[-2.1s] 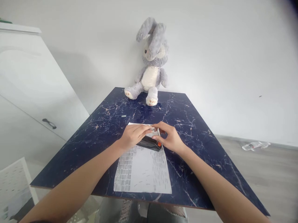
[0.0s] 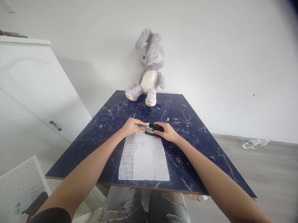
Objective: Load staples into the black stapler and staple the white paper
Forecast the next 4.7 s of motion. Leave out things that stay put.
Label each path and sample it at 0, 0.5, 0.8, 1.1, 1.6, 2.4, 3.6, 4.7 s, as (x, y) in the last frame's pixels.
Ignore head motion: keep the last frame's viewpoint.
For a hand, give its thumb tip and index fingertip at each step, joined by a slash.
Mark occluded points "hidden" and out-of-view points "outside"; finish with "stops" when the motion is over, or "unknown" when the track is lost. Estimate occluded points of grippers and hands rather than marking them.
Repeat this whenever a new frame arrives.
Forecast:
black stapler with orange button: (155, 129) (154, 129) (154, 131) (155, 130) (155, 133) (168, 130) (170, 141) (174, 146)
left hand: (146, 129)/(147, 126) (146, 131)/(146, 129) (145, 131)/(146, 130) (141, 131)/(144, 130) (149, 137)/(152, 130) (150, 134)/(155, 129) (152, 133)/(156, 133) (159, 150)/(167, 141)
right hand: (154, 131)/(155, 130) (154, 132)/(156, 132) (153, 132)/(155, 131) (154, 131)/(156, 131) (152, 136)/(153, 134) (167, 133)/(169, 132) (174, 149)/(172, 145) (163, 135)/(168, 144)

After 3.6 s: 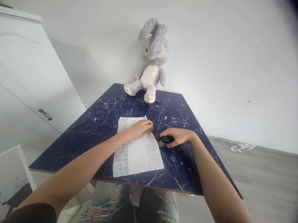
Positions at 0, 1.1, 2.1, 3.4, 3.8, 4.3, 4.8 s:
black stapler with orange button: (166, 140) (171, 146) (165, 144) (180, 127) (145, 122) (172, 129) (164, 128)
white printed paper: (137, 146) (137, 147) (137, 146) (138, 149) (147, 150) stops
left hand: (149, 130)/(153, 131) (154, 148)/(163, 140) (155, 149)/(163, 143) (146, 128)/(147, 122) (124, 111)/(126, 113) (129, 114)/(130, 116) (120, 108)/(122, 110)
right hand: (169, 148)/(168, 144) (160, 134)/(164, 142) (160, 136)/(162, 145) (176, 128)/(176, 127) (148, 127)/(148, 125) (173, 134)/(174, 133) (161, 122)/(161, 121)

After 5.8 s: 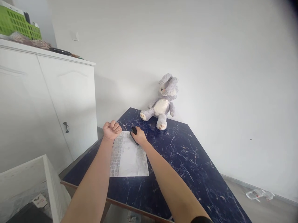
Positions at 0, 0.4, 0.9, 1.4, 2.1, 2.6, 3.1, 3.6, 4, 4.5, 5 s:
black stapler with orange button: (135, 134) (149, 145) (169, 152) (172, 153) (171, 151) (165, 149) (166, 147) (167, 158) stops
small silver staple strip: hidden hidden hidden hidden hidden hidden hidden (168, 140) (176, 150) (185, 148) (188, 149)
left hand: (111, 118)/(111, 128) (130, 127)/(125, 130) (157, 143)/(161, 144) (157, 148)/(160, 146) (158, 135)/(161, 138) (161, 138)/(160, 137) (161, 140)/(160, 142) (166, 141)/(166, 138) (174, 152)/(171, 152) (147, 130)/(147, 129) (142, 135)/(143, 134)
right hand: (132, 133)/(134, 129) (147, 144)/(145, 136) (168, 148)/(167, 146) (170, 154)/(169, 151) (176, 161)/(170, 153) (172, 155)/(165, 145) (172, 152)/(165, 145) (170, 162)/(168, 156) (176, 155)/(172, 148) (183, 148)/(183, 146) (182, 146)/(182, 143)

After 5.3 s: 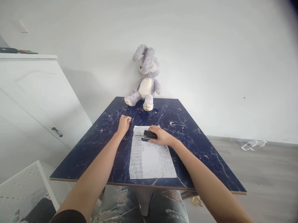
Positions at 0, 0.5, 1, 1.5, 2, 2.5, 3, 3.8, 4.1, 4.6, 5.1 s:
black stapler with orange button: (150, 136) (154, 132) (153, 132) (153, 132) (154, 133) (154, 132) (153, 132) (154, 133) (153, 137) (167, 123) (166, 126)
left hand: (129, 119)/(131, 118) (146, 123)/(149, 125) (146, 133)/(147, 132) (147, 134)/(148, 133) (144, 134)/(145, 133) (146, 133)/(146, 132) (146, 134)/(147, 133) (141, 134)/(143, 133) (148, 139)/(149, 132) (147, 130)/(148, 129) (148, 133)/(149, 127)
right hand: (149, 141)/(148, 134) (154, 135)/(155, 133) (154, 135)/(155, 133) (154, 135)/(155, 133) (154, 135)/(155, 133) (154, 136)/(156, 133) (154, 135)/(155, 133) (154, 136)/(156, 134) (152, 139)/(152, 137) (163, 125)/(165, 125) (165, 128)/(166, 127)

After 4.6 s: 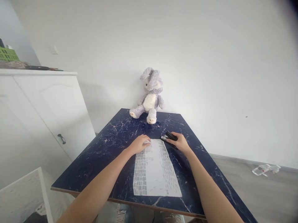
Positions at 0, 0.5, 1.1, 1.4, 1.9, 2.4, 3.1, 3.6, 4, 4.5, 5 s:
black stapler with orange button: (170, 138) (170, 141) (181, 135) (182, 138) (175, 148) (183, 156) (177, 172) (175, 171) (174, 172) (175, 169) (181, 151)
white printed paper: (155, 168) (153, 165) (153, 165) (153, 164) (151, 154) (150, 152) (147, 153) (144, 152) (145, 152) (149, 155) (165, 167)
left hand: (151, 144)/(152, 143) (152, 147)/(153, 140) (154, 148)/(156, 143) (151, 143)/(154, 141) (144, 135)/(149, 134) (142, 135)/(147, 134) (142, 136)/(147, 134) (141, 136)/(147, 134) (141, 136)/(147, 134) (144, 139)/(145, 137) (158, 151)/(157, 142)
right hand: (167, 140)/(168, 140) (168, 143)/(170, 142) (178, 130)/(180, 132) (180, 132)/(181, 134) (169, 150)/(171, 150) (175, 155)/(179, 154) (167, 170)/(171, 170) (175, 162)/(173, 166) (171, 164)/(170, 166) (169, 166)/(173, 169) (183, 151)/(185, 158)

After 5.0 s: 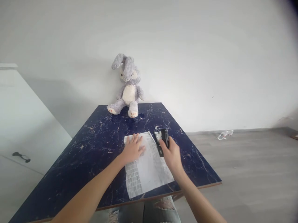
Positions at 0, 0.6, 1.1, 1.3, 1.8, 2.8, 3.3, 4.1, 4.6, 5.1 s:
black stapler with orange button: (162, 141) (156, 149) (162, 151) (162, 151) (162, 151) (162, 151) (114, 148) (111, 151) (111, 148) (140, 150)
small silver staple strip: (156, 128) (156, 128) (156, 128) hidden hidden hidden hidden hidden (103, 126) (103, 126)
left hand: (142, 144)/(140, 136) (126, 136)/(130, 135) (120, 131)/(124, 133) (117, 134)/(119, 138) (121, 145)/(117, 148) (81, 135)/(78, 139) (83, 133)/(80, 137) (101, 134)/(97, 138) (99, 133)/(96, 136) (124, 136)/(126, 134)
right hand: (163, 141)/(165, 147) (154, 149)/(156, 151) (158, 130)/(155, 127) (156, 132)/(154, 128) (156, 132)/(153, 130) (106, 133)/(102, 125) (104, 156)/(104, 145) (106, 157)/(104, 145) (109, 155)/(107, 145) (134, 153)/(129, 144)

